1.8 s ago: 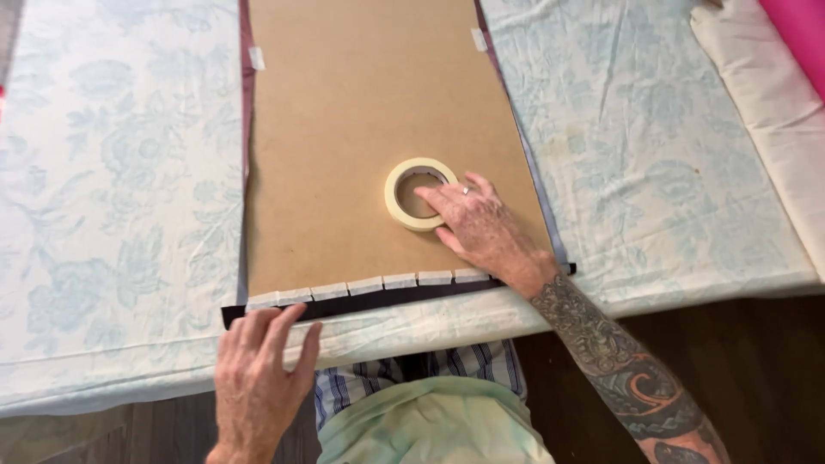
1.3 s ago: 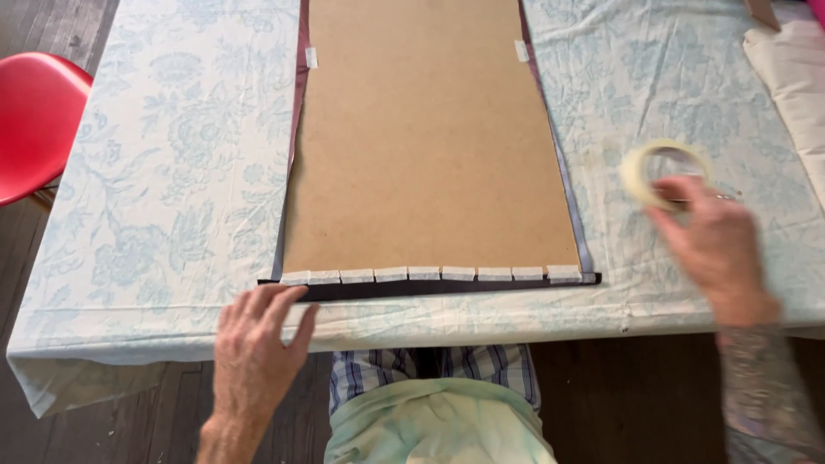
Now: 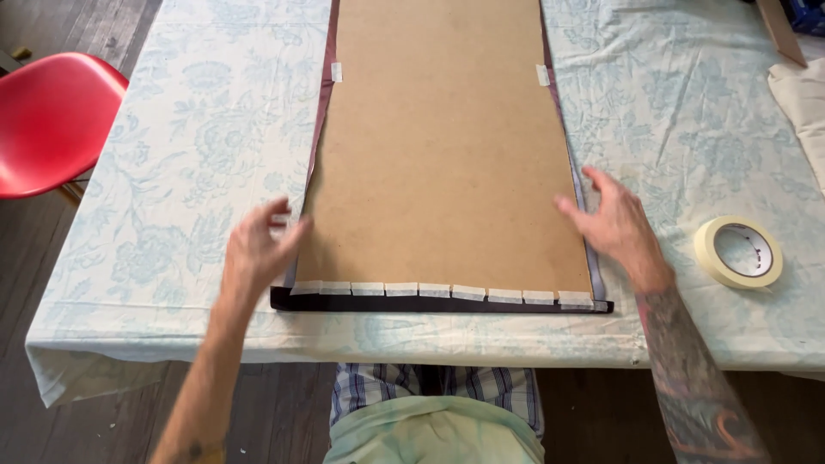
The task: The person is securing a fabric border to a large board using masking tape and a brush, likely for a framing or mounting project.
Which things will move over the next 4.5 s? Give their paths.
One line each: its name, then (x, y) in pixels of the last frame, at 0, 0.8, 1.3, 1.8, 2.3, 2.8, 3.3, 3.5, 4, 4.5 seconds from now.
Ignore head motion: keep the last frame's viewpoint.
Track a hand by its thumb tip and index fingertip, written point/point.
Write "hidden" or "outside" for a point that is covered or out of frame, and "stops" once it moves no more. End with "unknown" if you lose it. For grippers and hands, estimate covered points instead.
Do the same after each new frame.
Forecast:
large board with fabric border: (441, 142) (438, 106) (437, 109) (436, 103) (437, 101) (434, 112) (404, 167) (379, 177) (393, 195) (426, 183)
left hand: (310, 223)/(288, 201) (348, 129)/(321, 134) (307, 143)/(307, 139) (315, 116)/(317, 115) (331, 84)/(333, 83) (320, 85)/(334, 82) (266, 192)/(276, 184) (286, 249)/(296, 243) (405, 320)/(373, 324) (518, 312)/(473, 301)
right hand: (556, 203)/(583, 171) (526, 111)/(559, 104) (529, 102)/(555, 110) (540, 111)/(562, 110) (541, 162)/(553, 136) (518, 356)/(534, 324) (516, 383)/(525, 363) (589, 327)/(582, 299) (656, 181)/(642, 181) (681, 157)/(681, 156)

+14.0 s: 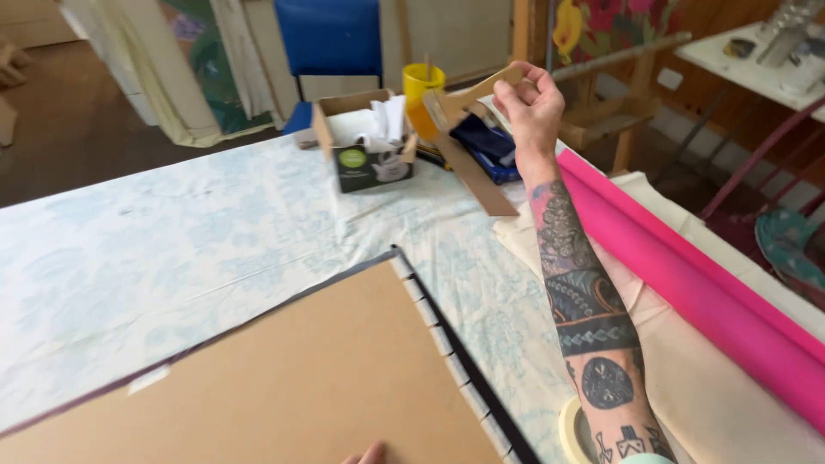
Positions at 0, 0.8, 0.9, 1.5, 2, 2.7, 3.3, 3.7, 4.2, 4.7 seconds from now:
wooden brush with orange bristles: (472, 94) outside outside outside outside outside outside outside outside outside
left hand: outside/(399, 449) outside outside outside outside outside outside outside outside outside
right hand: (499, 83)/(511, 71) outside outside outside outside outside outside outside outside outside

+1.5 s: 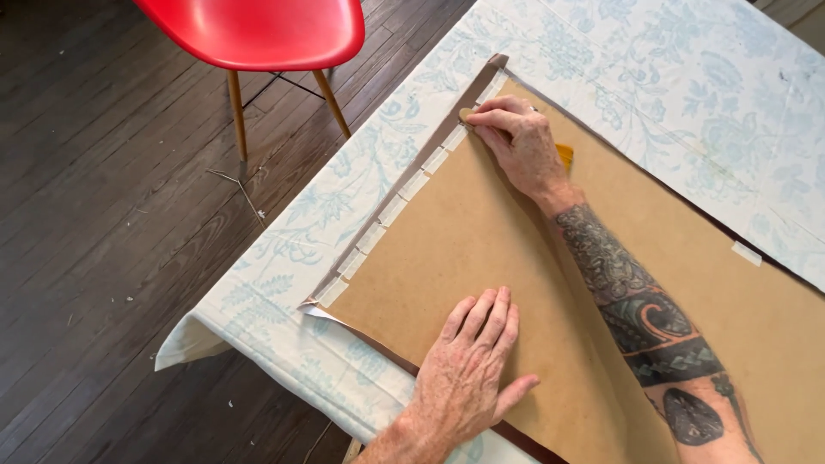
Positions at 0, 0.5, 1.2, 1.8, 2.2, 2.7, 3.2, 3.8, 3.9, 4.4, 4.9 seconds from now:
wooden brush with orange bristles: (518, 139) (520, 138) (510, 140) (503, 154) (498, 157) (482, 173) (469, 187) (468, 185) (452, 198) (439, 199) (420, 221)
left hand: (540, 380)/(514, 303) (525, 367)/(499, 294) (526, 365)/(501, 291) (525, 365)/(501, 290) (526, 366)/(499, 289) (527, 366)/(499, 291) (525, 366)/(499, 293) (524, 364)/(499, 293) (523, 363)/(498, 294) (524, 364)/(499, 296) (521, 364)/(498, 306)
right hand: (474, 128)/(468, 122) (477, 127)/(473, 121) (467, 137)/(458, 128) (464, 144)/(459, 141) (457, 153)/(450, 141) (443, 171)/(430, 163) (431, 189)/(419, 174) (421, 195)/(412, 183) (416, 201)/(404, 189) (396, 218)/(382, 209) (376, 241)/(360, 234)

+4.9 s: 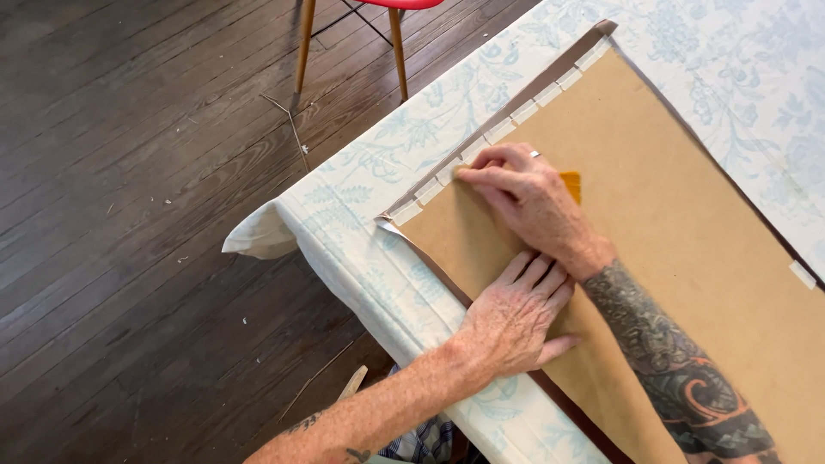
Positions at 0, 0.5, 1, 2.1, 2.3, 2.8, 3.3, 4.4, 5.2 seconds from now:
wooden brush with orange bristles: (521, 180) (486, 203) (460, 215) (537, 178) (574, 151) (595, 150) (579, 138) (619, 126) (641, 98)
right hand: (470, 192)/(454, 181) (442, 213)/(429, 210) (422, 231)/(405, 233) (487, 184)/(472, 179) (522, 145)/(514, 134) (545, 131)/(542, 114) (528, 129)/(519, 119) (571, 94)/(567, 89) (602, 66)/(600, 54)

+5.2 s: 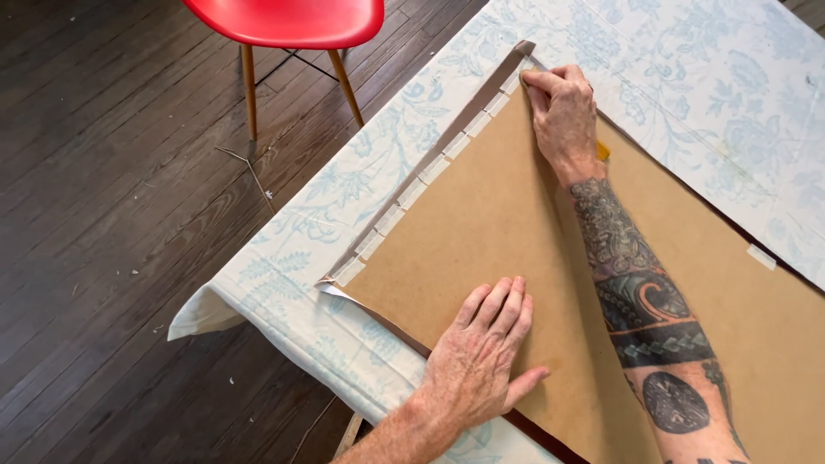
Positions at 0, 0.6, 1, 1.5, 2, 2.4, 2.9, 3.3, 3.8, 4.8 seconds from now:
wooden brush with orange bristles: (566, 116) (569, 106) (572, 135) outside outside outside outside outside outside outside
left hand: (548, 375)/(526, 296) (550, 374)/(526, 294) (552, 371)/(531, 297) (563, 356)/(548, 302) outside outside outside outside stops
right hand: (528, 85)/(524, 74) (529, 78)/(529, 67) (531, 103)/(526, 93) (801, 295)/(799, 273) outside outside outside outside outside outside

